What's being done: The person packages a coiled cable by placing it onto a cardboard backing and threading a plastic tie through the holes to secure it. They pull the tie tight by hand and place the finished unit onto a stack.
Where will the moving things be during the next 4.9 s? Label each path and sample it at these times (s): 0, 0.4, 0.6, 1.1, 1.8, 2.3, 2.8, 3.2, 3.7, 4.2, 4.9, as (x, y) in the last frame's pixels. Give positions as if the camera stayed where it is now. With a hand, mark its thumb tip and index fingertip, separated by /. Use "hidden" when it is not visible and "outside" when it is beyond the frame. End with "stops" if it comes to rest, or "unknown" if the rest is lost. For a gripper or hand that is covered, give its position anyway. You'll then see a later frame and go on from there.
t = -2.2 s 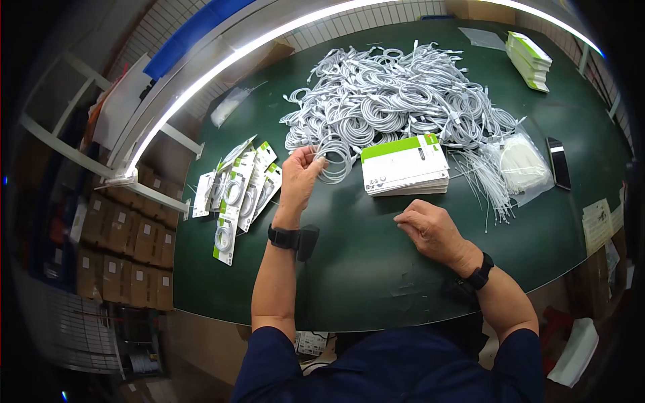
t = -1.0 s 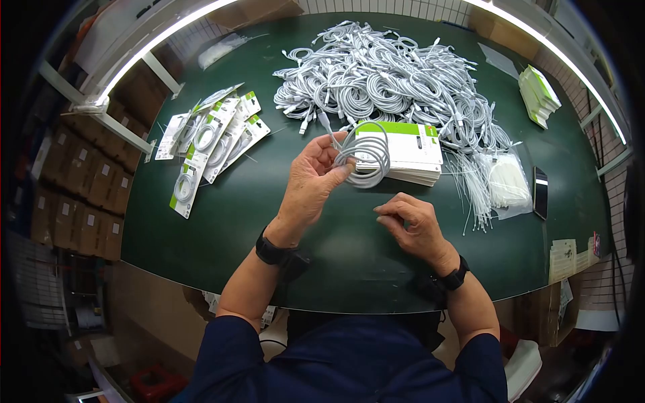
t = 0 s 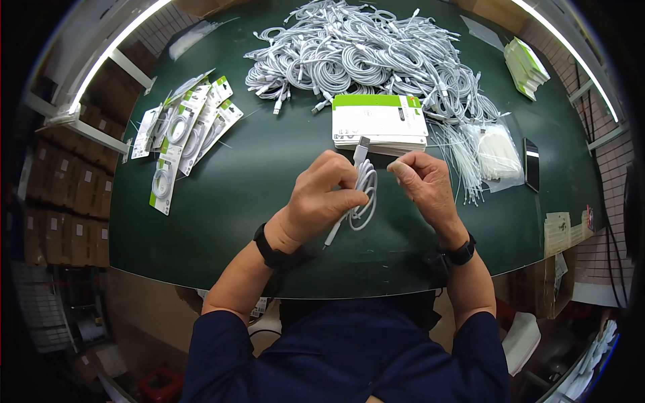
coiled white USB cable: (362, 193) (370, 171) (385, 152) (374, 154) (358, 172) (347, 194) (351, 197) (348, 196) (351, 207) (352, 226) (357, 188)
left hand: (357, 205)/(363, 199) (369, 207)/(368, 207) (376, 208)/(380, 205) (368, 179)/(388, 180) (323, 154)/(353, 152) (345, 168)/(346, 160) (357, 178)/(359, 175) (348, 189)/(344, 164) (365, 194)/(363, 189) (359, 231)/(370, 212) (349, 181)/(333, 123)
right hand: (394, 171)/(385, 169) (387, 177)/(373, 189) (405, 158)/(391, 143) (390, 167)/(375, 150) (382, 167)/(364, 160) (359, 194)/(351, 203) (365, 181)/(366, 204) (366, 188)/(367, 209) (360, 196)/(361, 217) (359, 228)/(366, 234) (370, 185)/(368, 205)

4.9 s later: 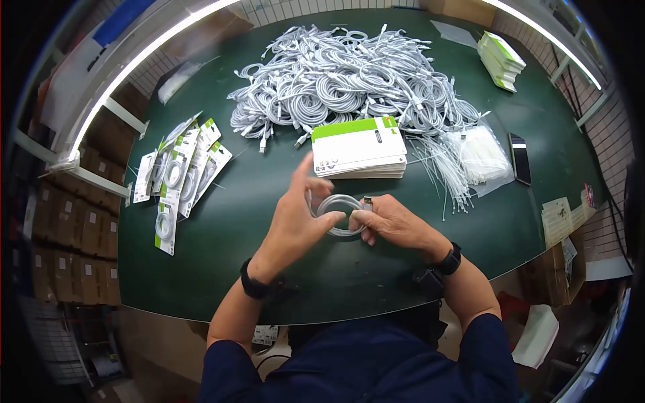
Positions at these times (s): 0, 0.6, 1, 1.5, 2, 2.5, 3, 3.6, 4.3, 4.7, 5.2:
coiled white USB cable: (341, 216) (356, 184) (353, 189) (352, 193) (358, 205) (361, 201) (380, 172) (412, 142) (421, 139) (438, 127) (429, 131)
green and white backing card: (359, 144) (359, 144) (359, 144) (359, 144) (359, 144) (359, 144) (359, 144) (359, 144) (365, 145) (363, 121) (358, 144)
left hand: (332, 210)/(310, 157) (372, 227)/(385, 187) (365, 221)/(375, 211) (355, 227)/(369, 219) (356, 236)/(372, 230) (354, 237)/(366, 229) (359, 198)/(370, 195) (359, 182)/(357, 120) (354, 165)/(355, 131) (338, 132)/(343, 122) (339, 162)/(348, 145)
right hand: (353, 212)/(354, 230) (379, 184)/(365, 178) (379, 192)/(364, 165) (364, 222)/(360, 192) (372, 238)/(367, 220) (379, 227)/(377, 209) (385, 199)/(390, 184) (412, 163)/(423, 154) (421, 159)/(433, 150) (446, 152)/(460, 145) (434, 154)/(447, 146)

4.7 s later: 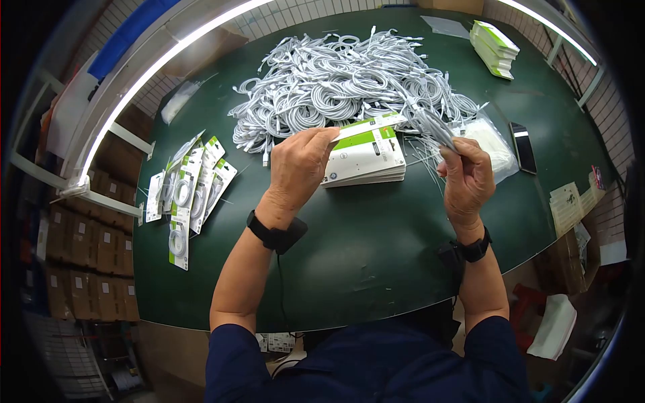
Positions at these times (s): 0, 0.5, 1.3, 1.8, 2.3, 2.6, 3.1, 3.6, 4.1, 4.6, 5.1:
coiled white USB cable: (430, 127) (422, 132) (414, 142) (431, 130) (362, 192) (357, 203) (356, 201) (337, 229) (344, 211) (342, 220) (344, 223)
green and white backing card: (358, 128) (355, 151) (368, 154) (345, 136) (360, 235) (353, 234) (342, 233) (336, 248) (341, 226) (337, 228) (339, 236)
left hand: (332, 142)/(336, 132) (339, 171)/(346, 153) (354, 194)/(355, 130) (329, 167)/(334, 134) (346, 238)/(349, 235) (349, 235)/(347, 233) (358, 258)/(350, 248) (329, 253)/(341, 243) (341, 237)/(357, 226) (339, 225)/(349, 221) (340, 222)/(347, 220)
right hand: (440, 151)/(453, 143) (429, 155)/(441, 145) (416, 159)/(424, 150) (438, 154)/(452, 144) (376, 207)/(376, 200) (364, 222)/(359, 212) (365, 220)/(360, 212) (354, 249)/(345, 243) (359, 234)/(353, 225) (358, 245)/(347, 231) (356, 247)/(349, 235)

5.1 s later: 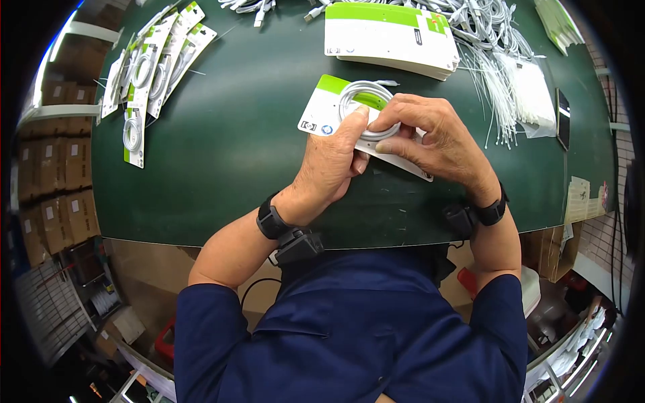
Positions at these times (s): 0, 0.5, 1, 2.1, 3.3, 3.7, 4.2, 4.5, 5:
coiled white USB cable: (369, 110) (371, 114) (375, 117) (338, 108) (357, 101) (415, 196) (456, 225) (458, 220) (462, 235)
green and white backing card: (369, 126) (367, 129) (369, 130) (358, 116) (363, 100) (408, 180) (420, 206) (418, 200) (418, 214)
white plastic zip tie: hidden hidden hidden hidden (497, 50) (478, 76) (454, 94) (455, 87) (431, 91)
left hand: (363, 107)/(372, 106) (367, 106)/(375, 117) (370, 112)/(379, 116) (335, 112)/(332, 97) (350, 108)/(351, 100) (395, 187)/(413, 155) (397, 197)/(421, 179) (394, 197)/(420, 173) (391, 205)/(419, 186)
right hand: (381, 148)/(375, 129) (382, 146)/(378, 133) (387, 151)/(387, 141) (448, 88)/(452, 70) (500, 54)/(501, 52) (481, 58)/(476, 52) (452, 83)/(442, 64) (444, 86)/(440, 80) (436, 93)/(432, 90)

